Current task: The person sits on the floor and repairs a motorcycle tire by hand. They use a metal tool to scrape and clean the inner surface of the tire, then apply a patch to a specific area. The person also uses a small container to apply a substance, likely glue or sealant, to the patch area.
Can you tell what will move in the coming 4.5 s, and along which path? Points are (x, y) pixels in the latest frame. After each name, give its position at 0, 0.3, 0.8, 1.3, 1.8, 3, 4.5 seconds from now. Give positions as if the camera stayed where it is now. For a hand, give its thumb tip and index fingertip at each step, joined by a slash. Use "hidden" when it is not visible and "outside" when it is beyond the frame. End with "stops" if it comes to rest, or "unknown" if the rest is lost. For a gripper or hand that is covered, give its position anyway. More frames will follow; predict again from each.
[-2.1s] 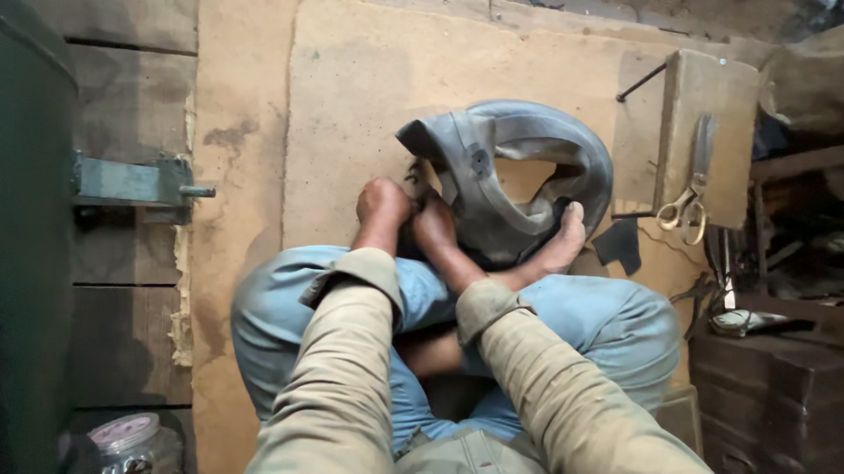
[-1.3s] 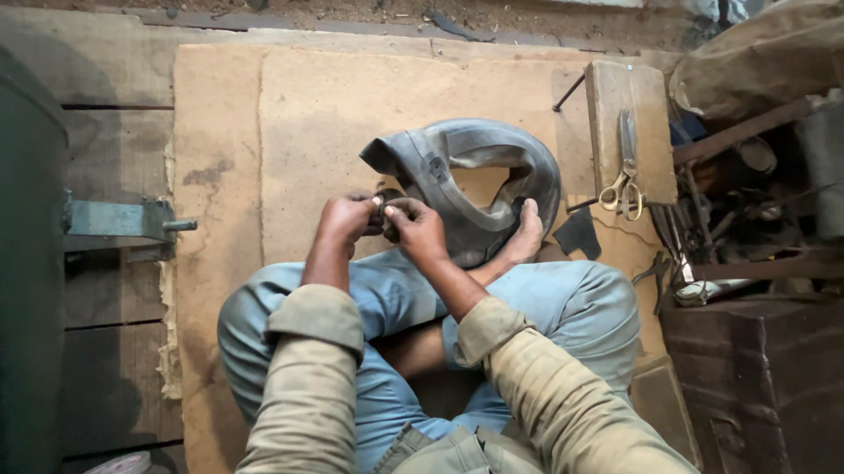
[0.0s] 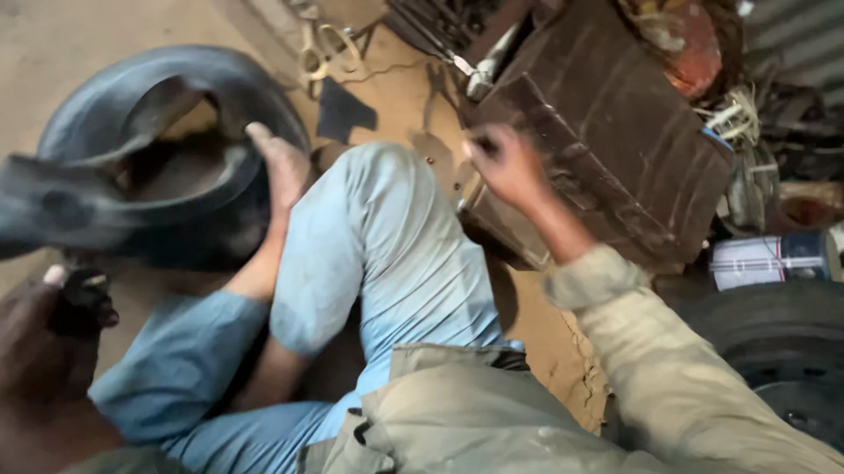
brass valve stem with rubber base: (82, 287) (372, 201) (486, 180) (472, 191) hidden hidden hidden
small hinged tool box: (504, 221) (507, 212) (544, 188) (551, 172) stops
red and white glue tube: hidden hidden (513, 201) (502, 218) (532, 194) (516, 198) (534, 177)
left hand: (121, 255)/(135, 258) (358, 189)/(363, 186) (482, 178)/(493, 159) (467, 181)/(461, 167) (470, 188)/(465, 179) (486, 251)/(494, 251) (479, 271)/(479, 272)
right hand: (467, 149)/(476, 136) (515, 257)/(522, 204) (566, 212)/(561, 204) (521, 232)/(520, 224) (545, 207)/(551, 202) (548, 193)/(550, 183) (540, 201)/(546, 192)

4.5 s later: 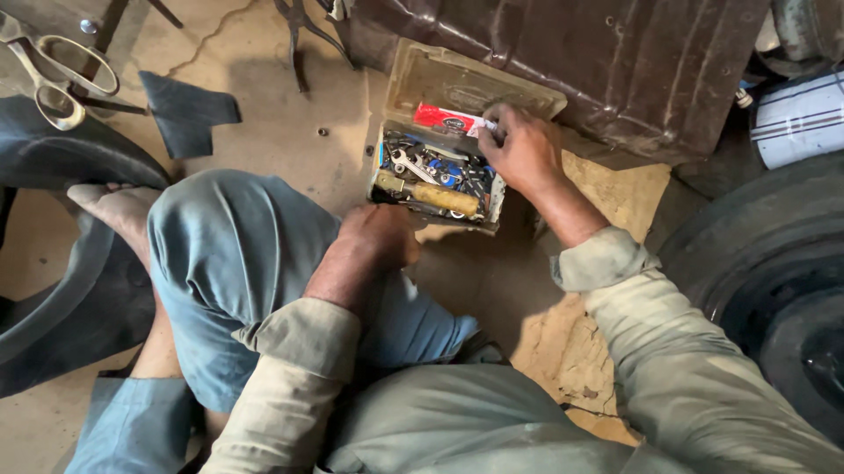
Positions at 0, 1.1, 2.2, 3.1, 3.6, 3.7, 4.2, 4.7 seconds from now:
red and white glue tube: (454, 121) (470, 140) stops
wooden-handled roller tool: (431, 195) (446, 157) hidden hidden (425, 73) hidden hidden hidden
small metal valve fitting: hidden hidden hidden hidden hidden hidden (36, 312) outside
left hand: (405, 242)/(408, 235) (398, 241)/(410, 234) (404, 208)/(394, 202) (443, 188)/(433, 166) (433, 166)/(420, 150) (433, 136)/(429, 113) outside outside
right hand: (480, 130)/(488, 114) (476, 178)/(480, 147) (400, 158)/(405, 146) (427, 118)/(433, 111) (467, 83)/(459, 59) (499, 64)/(494, 33) (63, 316)/(34, 289) outside

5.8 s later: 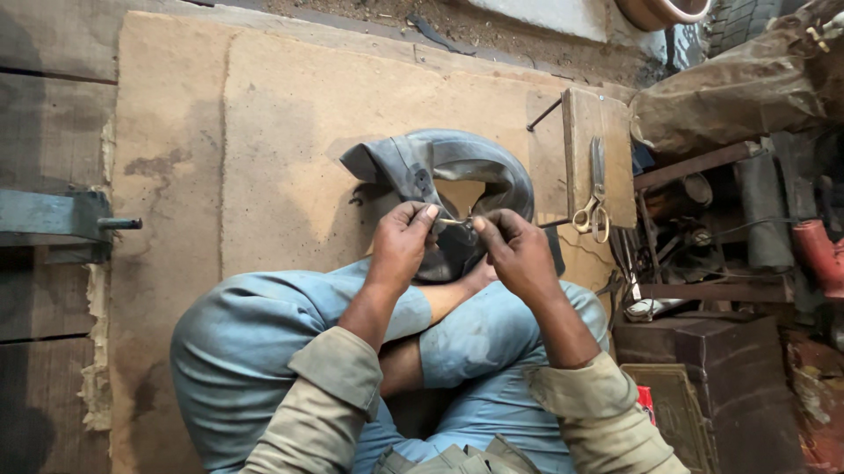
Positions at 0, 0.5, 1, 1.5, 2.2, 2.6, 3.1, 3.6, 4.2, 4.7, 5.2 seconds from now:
black rubber inner tube: (448, 198) (448, 198) (448, 198) (452, 203) (431, 199) (421, 189) (425, 191) (426, 192) (429, 192) (427, 184) (426, 192)
brass valve stem with rubber base: (448, 221) (449, 229) (460, 222) (430, 233) (421, 256) (425, 266) (408, 249) (423, 220) (395, 270) (404, 269) (421, 238)
left hand: (433, 208)/(439, 216) (433, 209)/(436, 224) (431, 199)/(429, 208) (362, 141)/(377, 182) (377, 186)/(357, 195) (362, 191)/(338, 205) (394, 186)/(354, 196) (370, 195)/(362, 196) (376, 183)/(362, 183) (382, 201)/(373, 198) (376, 228)/(349, 215)
right hand: (474, 225)/(480, 226) (464, 242)/(471, 232) (483, 228)/(473, 231) (443, 228)/(441, 234) (424, 254)/(430, 247) (428, 254)/(430, 251) (424, 248)/(421, 250) (436, 226)/(433, 228) (411, 265)/(410, 257) (407, 270)/(412, 261) (433, 235)/(430, 238)

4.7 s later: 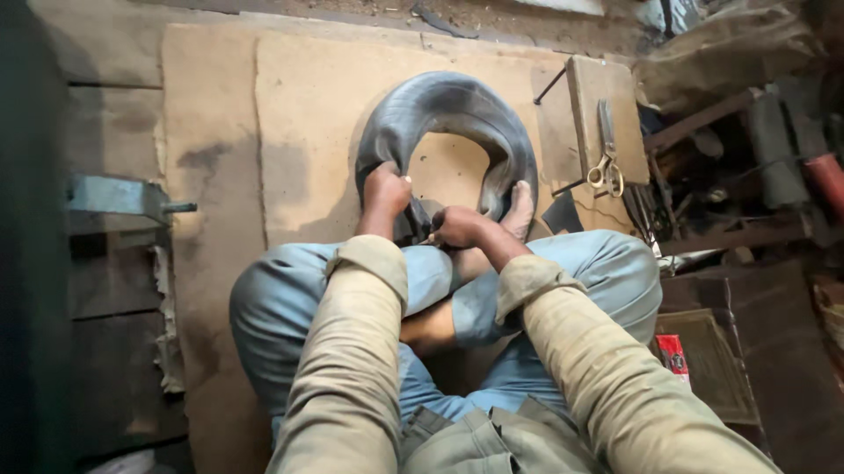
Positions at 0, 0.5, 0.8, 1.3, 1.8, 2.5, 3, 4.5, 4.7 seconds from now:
black rubber inner tube: (446, 161) (447, 163) (453, 165) (451, 161) (447, 160) (441, 158) (444, 160) (499, 164) (499, 164)
brass valve stem with rubber base: (429, 238) (445, 205) (435, 211) (425, 212) (417, 211) (409, 207) (414, 220) (426, 206) (426, 206)
left hand: (406, 176)/(397, 174) (403, 200)/(376, 190) (404, 202)/(379, 189) (401, 180)/(373, 172) (389, 151)/(377, 163) (400, 137)/(394, 161) (403, 134)/(389, 155) (389, 183)/(375, 172) (465, 191)/(455, 187)
right hand: (432, 238)/(435, 231) (456, 201)/(452, 205) (444, 206)/(443, 213) (434, 208)/(435, 215) (426, 209)/(431, 215) (409, 205)/(427, 204) (413, 215)/(423, 223) (616, 261)/(620, 264) (638, 228)/(641, 225)

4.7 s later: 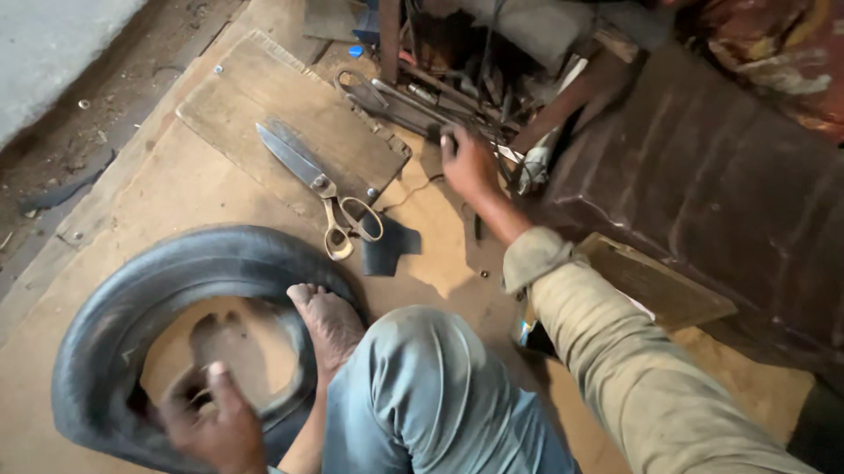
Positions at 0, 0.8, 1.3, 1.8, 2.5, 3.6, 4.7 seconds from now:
black rubber inner tube: (208, 353) (208, 353) (208, 353) (208, 353) (190, 330) (151, 359) (178, 344)
brass valve stem with rubber base: (195, 432) (195, 432) (195, 432) (195, 432) (195, 432) (200, 412) (208, 405)
T-handle awl: hidden hidden hidden (480, 85) (233, 317) (220, 334) (220, 334)
left hand: (219, 366)/(205, 373) (216, 360)/(202, 364) (194, 375)/(185, 381) (131, 390)/(122, 407) (179, 402)/(173, 390) (145, 389)/(160, 396) (178, 394)/(181, 399)
right hand: (444, 141)/(446, 132) (476, 74)/(507, 64) (485, 54)/(518, 58) (473, 84)/(495, 48) (257, 339)/(231, 330) (227, 398)/(237, 384) (227, 404)/(229, 394)

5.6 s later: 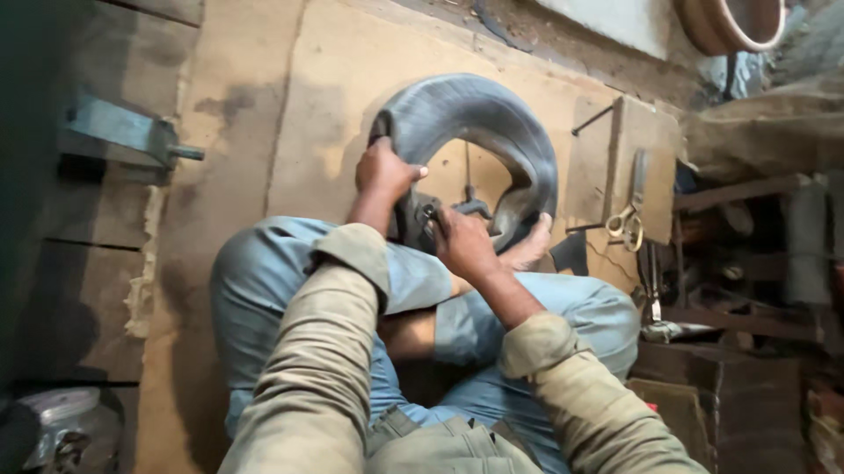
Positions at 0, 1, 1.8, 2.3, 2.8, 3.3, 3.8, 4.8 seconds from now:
brass valve stem with rubber base: (430, 212) (437, 212) (420, 195) (422, 196) (423, 203) (424, 199) stops
T-handle awl: (470, 195) (470, 195) (470, 195) (470, 195) (465, 196) (483, 195) (474, 217) (457, 214)
left hand: (424, 171)/(391, 153) (404, 140)/(377, 138) (422, 162)/(407, 166) (424, 160)/(409, 165) (422, 168)/(401, 169) (425, 192)/(406, 204) (416, 196)/(412, 220) (408, 171)/(402, 172)
right hand: (431, 224)/(438, 218) (444, 219)/(447, 217) (423, 203)/(432, 199) (418, 202)/(424, 204) (471, 218)/(467, 193) (483, 206)/(487, 195) (470, 224)/(471, 213) (447, 221)/(454, 211)

